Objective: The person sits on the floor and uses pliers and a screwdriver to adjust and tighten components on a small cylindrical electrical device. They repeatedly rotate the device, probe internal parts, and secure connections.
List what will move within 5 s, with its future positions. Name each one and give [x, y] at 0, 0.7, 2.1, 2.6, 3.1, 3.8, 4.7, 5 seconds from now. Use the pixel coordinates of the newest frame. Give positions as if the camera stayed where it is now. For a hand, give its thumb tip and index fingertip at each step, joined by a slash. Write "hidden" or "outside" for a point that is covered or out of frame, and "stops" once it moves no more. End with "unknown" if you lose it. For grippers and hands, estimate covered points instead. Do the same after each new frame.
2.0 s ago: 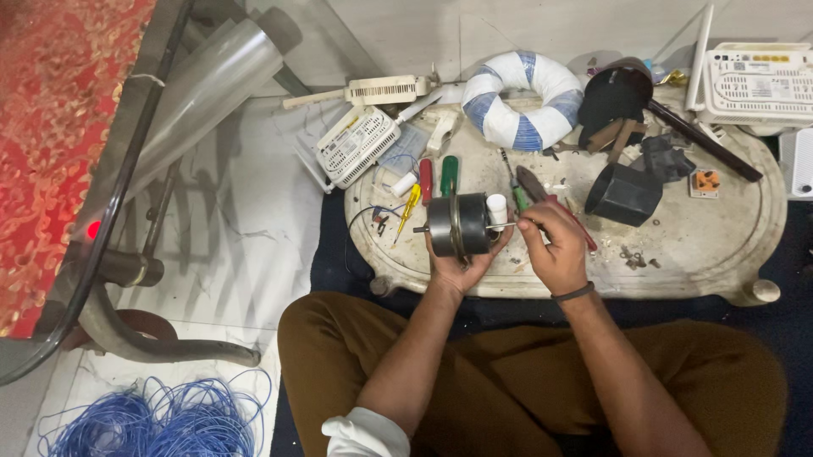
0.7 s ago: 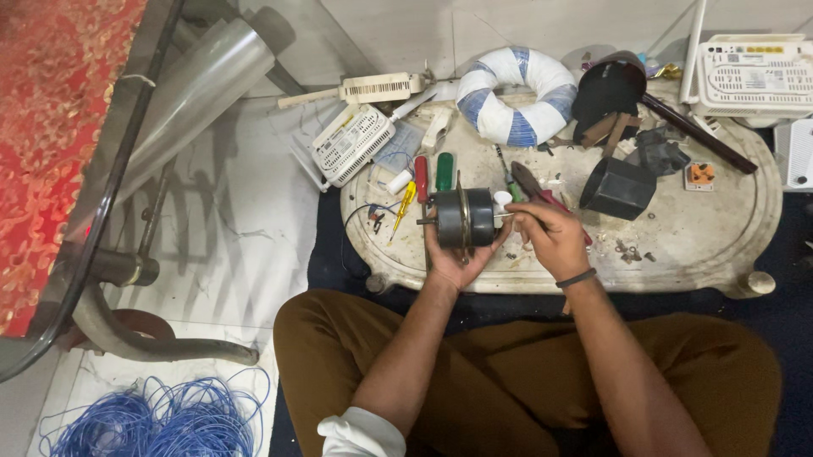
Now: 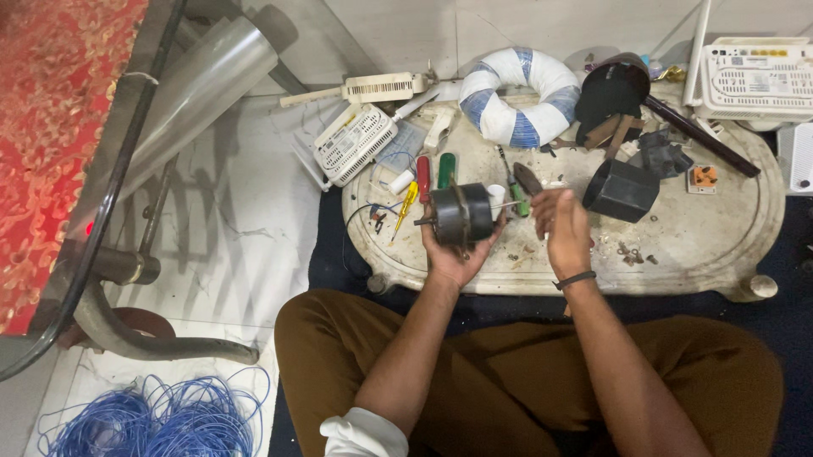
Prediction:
black cylindrical electric motor: [461, 215] [446, 213] [441, 204] [436, 203] [450, 206] [452, 209] [472, 217] [491, 223]
red-handled pliers: [533, 188] [540, 200] [538, 201] [549, 206] [522, 207] [520, 212] [540, 213] [536, 201]
long thin metal bolt: [508, 204] [486, 199] [489, 184] [478, 181] [492, 182] [492, 183] [520, 201] [544, 215]
left hand: [423, 208]/[469, 192] [417, 200]/[456, 183] [411, 199]/[454, 180] [407, 202]/[444, 177] [415, 202]/[461, 180] [419, 199]/[467, 182] [435, 207]/[484, 198] [451, 210]/[496, 210]
right hand: [565, 190]/[537, 201] [540, 237]/[570, 215] [538, 240]/[550, 205] [539, 245]/[558, 211] [517, 250]/[533, 213] [516, 252]/[533, 213] [549, 218]/[570, 183] [554, 218]/[553, 195]

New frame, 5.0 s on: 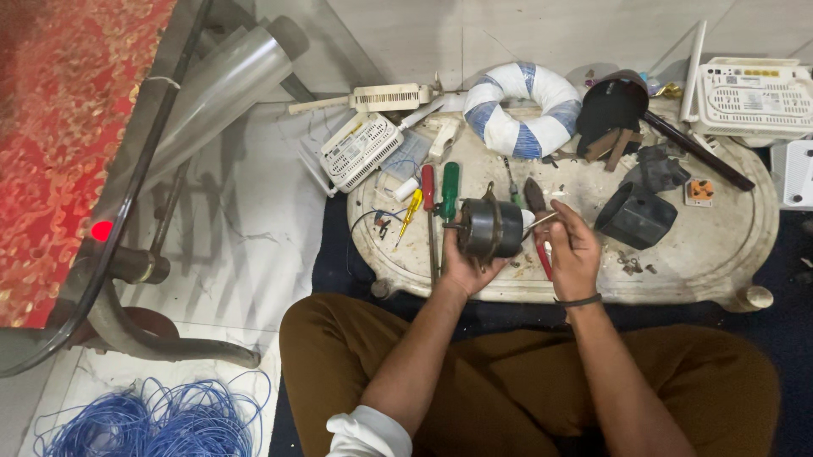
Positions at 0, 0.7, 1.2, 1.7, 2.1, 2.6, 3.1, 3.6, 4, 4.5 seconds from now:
black cylindrical electric motor: [490, 228] [482, 225] [483, 221] [488, 226] [492, 231] [483, 227] [478, 227] [476, 221] stops
long thin metal bolt: [542, 221] [530, 222] [531, 225] [536, 230] [539, 232] [531, 229] [524, 229] [523, 226] stops
left hand: [452, 215]/[495, 216] [444, 214]/[484, 209] [446, 210]/[485, 206] [461, 212]/[491, 210] [460, 216]/[490, 218] [446, 212]/[489, 214] [441, 213]/[489, 215] [440, 211]/[472, 208] [442, 209]/[482, 209] [438, 213]/[482, 211]
right hand: [552, 224]/[551, 202] [548, 222]/[543, 219] [544, 219]/[531, 234] [553, 218]/[546, 228] [555, 216]/[545, 228] [550, 224]/[537, 225] [539, 229]/[532, 226] [536, 226]/[528, 221] stops

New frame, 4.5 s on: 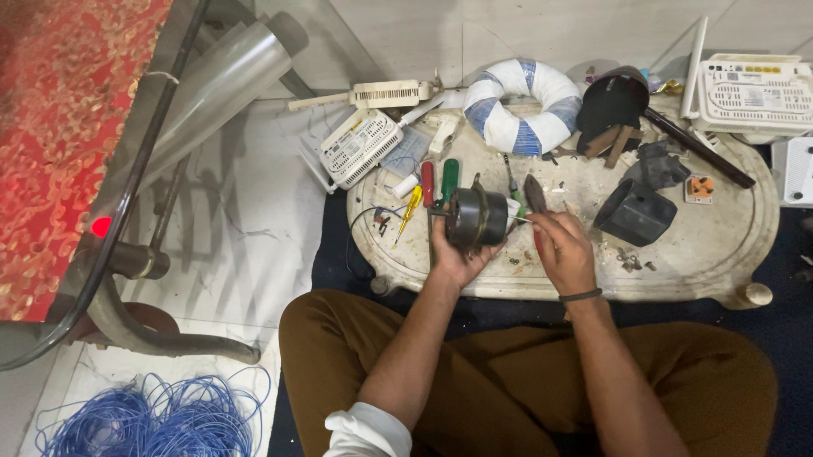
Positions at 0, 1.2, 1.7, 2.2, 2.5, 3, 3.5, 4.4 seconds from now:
black cylindrical electric motor: [476, 218] [492, 221] [497, 228] [498, 231] [503, 235] [505, 236] [503, 234] [485, 233]
left hand: [440, 210]/[483, 208] [469, 207]/[487, 205] [477, 213]/[490, 211] [486, 213]/[491, 214] [501, 219]/[498, 217] [492, 213]/[501, 219] [488, 214]/[497, 217] [449, 207]/[483, 217]
right hand: [539, 228]/[532, 214] [526, 236]/[528, 204] [530, 235]/[524, 224] [540, 224]/[521, 229] [532, 219]/[521, 229] [531, 223]/[522, 240] [527, 223]/[519, 237] [521, 228]/[522, 204]

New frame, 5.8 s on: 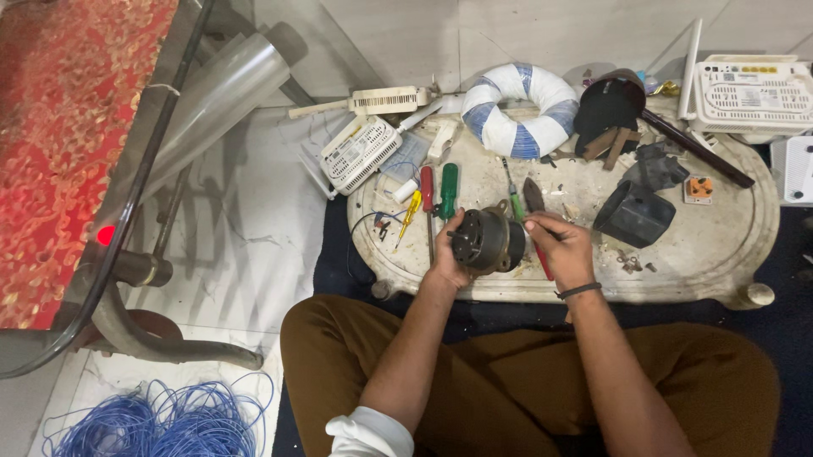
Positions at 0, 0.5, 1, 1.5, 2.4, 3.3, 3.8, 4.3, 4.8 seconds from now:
black cylindrical electric motor: [488, 241] [484, 240] [485, 240] [482, 241] [483, 244] [480, 243] [483, 244] [478, 246] [463, 238]
long thin metal bolt: [533, 226] [523, 226] [523, 226] [516, 223] [519, 226] [514, 223] [515, 228] [515, 232] [516, 220]
left hand: [459, 211]/[486, 218] [456, 211]/[483, 218] [456, 211]/[484, 219] [451, 210]/[481, 219] [453, 211]/[481, 220] [452, 213]/[476, 220] [458, 216]/[476, 223] [453, 217]/[476, 224] [431, 212]/[459, 212]
right hand: [527, 226]/[526, 217] [531, 226]/[528, 222] [530, 228]/[525, 227] [530, 222]/[524, 231] [530, 227]/[519, 237] [523, 236]/[517, 223] [525, 244]/[519, 230] [524, 243]/[518, 231] [541, 230]/[539, 219]

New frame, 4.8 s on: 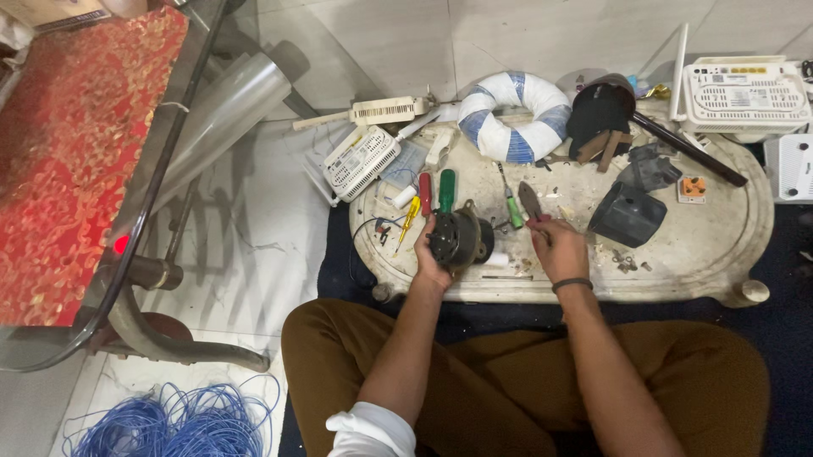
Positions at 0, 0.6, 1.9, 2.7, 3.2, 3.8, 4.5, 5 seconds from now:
black cylindrical electric motor: [460, 240] [480, 238] [485, 242] [478, 236] [454, 224] [466, 222] [475, 225] [487, 224]
long thin metal bolt: [507, 277] [507, 277] [507, 277] [507, 277] [507, 277] [494, 280] [517, 231] [517, 238]
left hand: [429, 215]/[456, 215] [461, 217]/[468, 221] [471, 218]/[479, 216] [453, 212]/[469, 220] [418, 215]/[441, 204] [434, 208]/[450, 202] [451, 210]/[456, 207] [465, 214]/[477, 213]
right hand: [536, 232]/[533, 221] [542, 215]/[538, 204] [501, 236]/[495, 218] [518, 224]/[518, 205] [511, 255]/[514, 252] [502, 281]/[504, 277] [521, 238]/[512, 229] [513, 243]/[509, 233]

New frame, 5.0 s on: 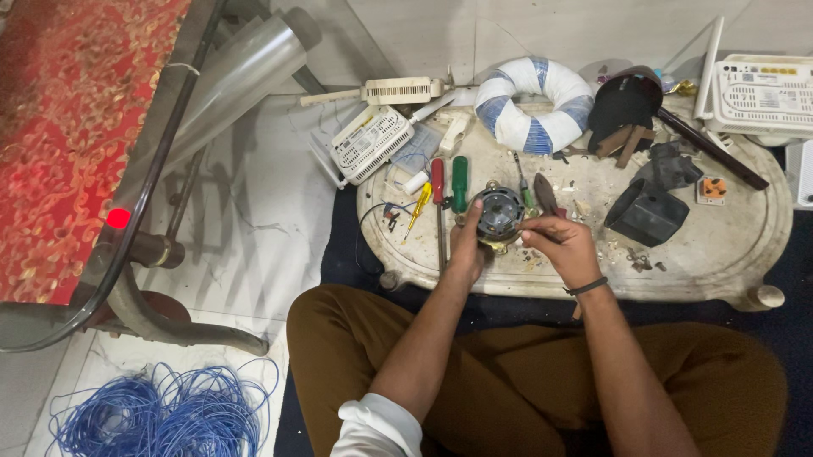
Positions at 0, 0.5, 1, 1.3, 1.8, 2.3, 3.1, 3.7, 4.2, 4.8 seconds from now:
black cylindrical electric motor: [498, 216] [497, 211] [504, 209] [515, 222] stops
left hand: [477, 204]/[487, 204] [483, 208]/[490, 202] [491, 211]/[489, 204] [509, 222]/[498, 205] stops
right hand: [527, 236]/[522, 226] [536, 228]/[524, 217] [550, 224]/[540, 225] [542, 229]/[537, 230] [537, 232]/[533, 229] [532, 236]/[530, 231] [523, 238]/[521, 232] [520, 243]/[524, 238] [514, 240]/[530, 243] [518, 246]/[522, 237]

